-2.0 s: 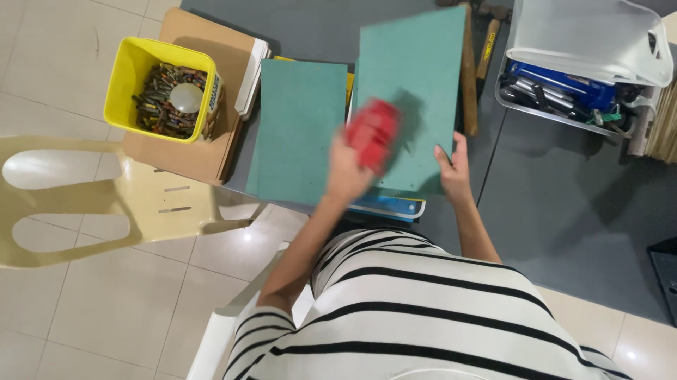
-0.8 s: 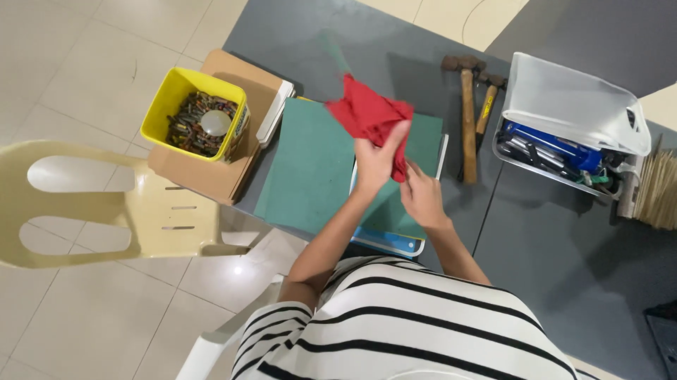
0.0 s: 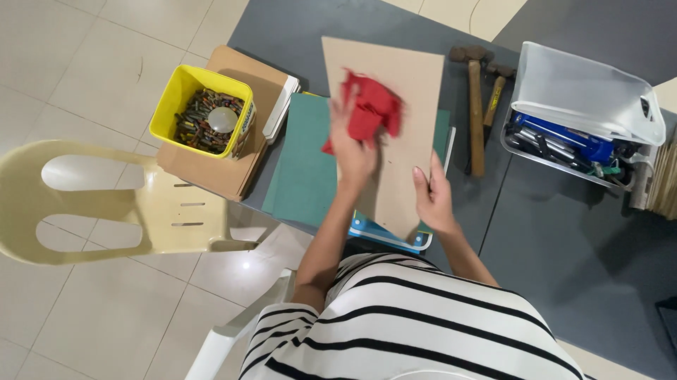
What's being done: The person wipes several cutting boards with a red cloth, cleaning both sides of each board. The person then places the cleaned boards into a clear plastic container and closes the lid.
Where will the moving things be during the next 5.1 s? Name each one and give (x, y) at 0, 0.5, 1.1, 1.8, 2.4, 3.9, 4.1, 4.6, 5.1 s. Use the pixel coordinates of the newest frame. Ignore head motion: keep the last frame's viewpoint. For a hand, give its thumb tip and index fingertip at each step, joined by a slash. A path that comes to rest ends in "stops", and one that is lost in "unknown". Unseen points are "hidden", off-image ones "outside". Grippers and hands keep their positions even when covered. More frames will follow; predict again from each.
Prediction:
red cloth: (367, 108) (357, 72) (304, 109) (256, 172) (323, 153) (302, 137) (330, 122) (357, 53) (285, 108)
green board with brown back: (386, 135) (381, 134) (389, 134) (321, 143) (324, 135) (324, 135) (324, 135) (324, 135) hidden
green board with brown back: (440, 137) (440, 137) (440, 137) (440, 137) (423, 127) (441, 72) (425, 89) (428, 101) (376, 145)
left hand: (371, 124)/(361, 90) (372, 82)/(344, 56) (304, 123)/(319, 115) (273, 183)/(266, 174) (323, 174)/(302, 149) (332, 147)/(330, 135) (331, 130)/(317, 101) (359, 68)/(360, 28) (295, 145)/(317, 137)
right hand: (417, 172)/(426, 142) (409, 172)/(421, 149) (433, 166)/(420, 164) (415, 206)/(444, 203) (445, 194)/(448, 187) (451, 158)/(476, 119) (433, 161)/(455, 126) (408, 189)/(414, 156) (429, 161)/(417, 159)

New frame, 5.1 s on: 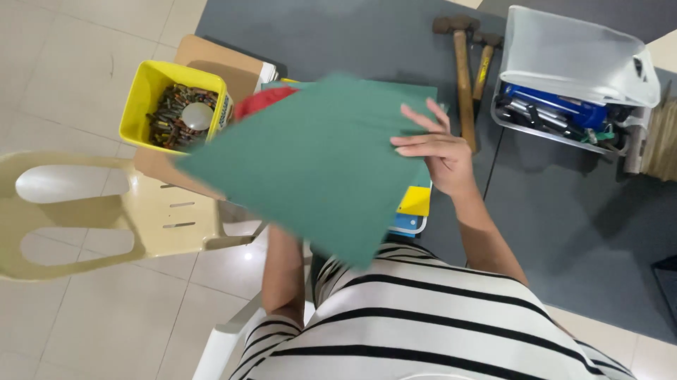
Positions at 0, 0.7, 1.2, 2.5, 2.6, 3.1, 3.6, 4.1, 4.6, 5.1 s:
red cloth: (262, 101) (268, 191) (272, 176) (268, 151) (271, 141) (336, 130) (368, 122) (368, 120) (364, 121) (362, 115)
green board with brown back: (323, 164) (305, 154) (312, 148) (318, 142) stops
green board with yellow band: (415, 169) (415, 169) (396, 147) (413, 150) (410, 152) stops
left hand: (277, 140)/(299, 130) (280, 191)/(272, 184) (286, 176)/(266, 172) (267, 144)/(258, 136) (267, 135)/(261, 129) (292, 93)/(299, 59) (277, 120)/(224, 135) (368, 130)/(346, 117) (374, 134)/(362, 131) (391, 119)/(388, 102)
right hand: (416, 149)/(402, 148) (404, 162)/(399, 150) (427, 186)/(431, 172) (435, 190)/(445, 186) (434, 186)/(441, 180) (405, 160)/(394, 154) (423, 110)/(423, 98) (402, 129)/(404, 125) (378, 168)/(380, 157) (412, 124)/(413, 123)

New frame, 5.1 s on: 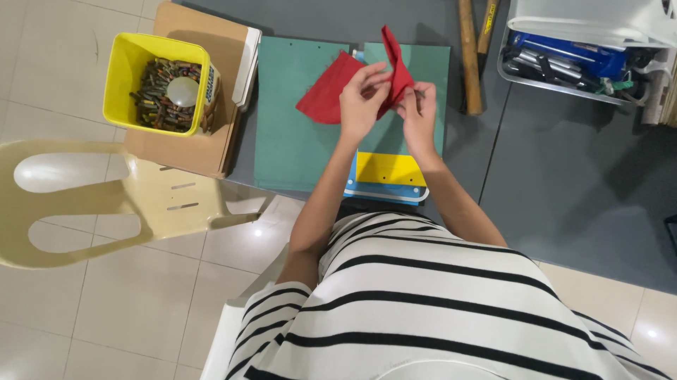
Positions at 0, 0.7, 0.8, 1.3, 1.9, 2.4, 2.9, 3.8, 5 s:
red cloth: (354, 82) (382, 100) (388, 103) (414, 75) (380, 124) (379, 108) (375, 111) (384, 120) (380, 56)
green board with yellow band: (402, 116) (402, 116) (402, 116) (402, 116) (402, 116) (402, 116) (402, 116) (402, 116) (429, 96)
left hand: (386, 85)/(382, 65) (349, 50)/outside (356, 55)/outside (372, 105)/(364, 91) (352, 173)/(351, 170) (357, 77)/(338, 54) (344, 150)/(352, 126) (363, 111)/(350, 84) (384, 85)/(370, 47)
right hand: (410, 88)/(411, 88) (421, 72)/(418, 66) (438, 56)/(431, 55) (488, 73)/(479, 71) (414, 162)/(414, 158) (415, 75)/(432, 57) (402, 157)/(399, 136) (412, 103)/(417, 104) (456, 116)/(461, 95)

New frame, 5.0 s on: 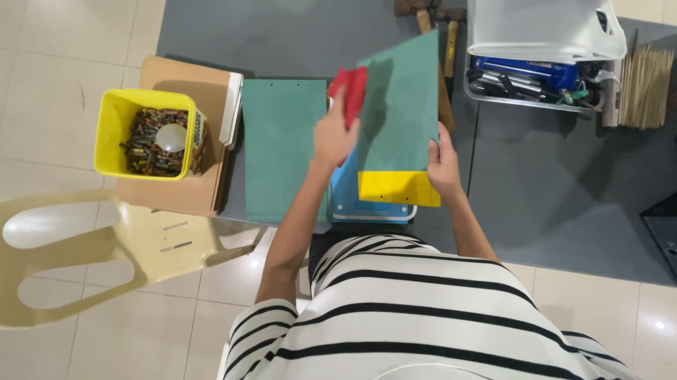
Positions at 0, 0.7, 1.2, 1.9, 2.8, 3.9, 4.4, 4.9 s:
red cloth: (350, 93) (420, 53) (318, 66) (249, 96) (360, 153) (233, 170) (279, 162) (296, 181)
green board with yellow band: (400, 127) (387, 91) (339, 88) (345, 91) (332, 67) (276, 152) stops
blue plastic folders with white trim: (354, 188) (354, 188) (354, 188) (354, 188) (354, 188) (354, 188) (335, 163) (346, 152)
left hand: (357, 118)/(339, 85) (430, 92)/(440, 44) (307, 66)/(295, 41) (285, 106)/(255, 82) (373, 156)/(374, 135) (242, 190)/(231, 165) (286, 179)/(287, 152) (315, 201)/(296, 169)
right hand: (428, 142)/(431, 122) (440, 125)/(452, 96) (381, 143)/(371, 114) (406, 124)/(411, 91) (388, 130)/(406, 99) (388, 169)/(418, 157) (392, 166)/(413, 157) (398, 163)/(419, 141)

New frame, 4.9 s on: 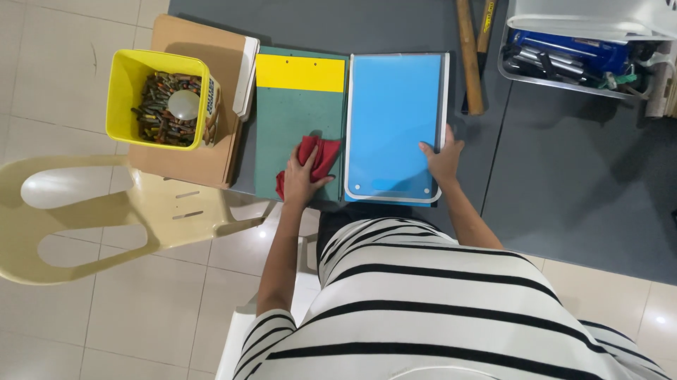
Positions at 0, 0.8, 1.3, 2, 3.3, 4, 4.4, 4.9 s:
red cloth: (314, 158) (324, 152) (337, 162) (320, 129) (401, 111) (273, 101) (331, 137) (352, 155)
blue plastic folders with white trim: (395, 128) (409, 126) (412, 119) (393, 96) (426, 53) (364, 96) (413, 93) (394, 124)
left hand: (332, 180)/(315, 146) (328, 167)/(328, 143) (347, 150)/(332, 139) (335, 114)/(341, 105) (412, 144)/(411, 111) (323, 85)/(326, 65) (326, 118)/(348, 110) (359, 139)/(343, 130)
right hand: (421, 145)/(446, 123) (427, 146)/(440, 132) (426, 150)/(436, 123) (448, 103)/(429, 100) (451, 118)/(497, 75) (411, 141)/(429, 101) (453, 140)/(467, 105) (423, 158)/(436, 136)

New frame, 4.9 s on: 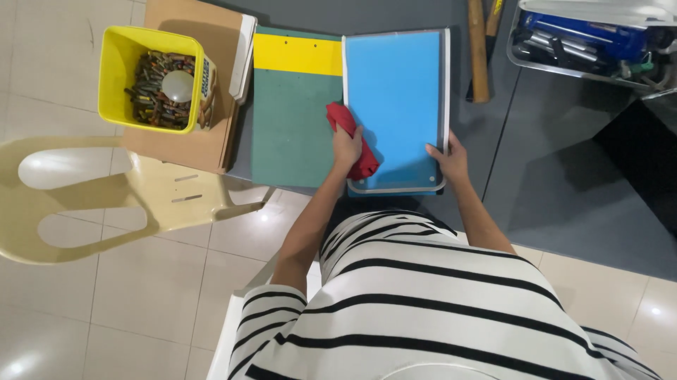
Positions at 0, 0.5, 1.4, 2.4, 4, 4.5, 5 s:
red cloth: (352, 142) (352, 143) (268, 145) (280, 156) (280, 148) (271, 94) hidden
green board with yellow band: (296, 111) (296, 111) (306, 119) (317, 126) (314, 102) stops
blue plastic folders with white trim: (396, 111) (408, 123) (411, 116) stops
translucent plastic case: (603, 9) (603, 9) (603, 9) (603, 9) hidden (501, 27) (454, 54)
left hand: (360, 127)/(343, 116) (348, 136)/(343, 116) (275, 139)/(248, 130) (289, 143)/(281, 136) (288, 137)/(274, 132) (277, 94)/(271, 87) unknown
right hand: (425, 147)/(439, 123) (429, 157)/(446, 145) (352, 118)/(369, 99) (351, 121)/(353, 115) unknown

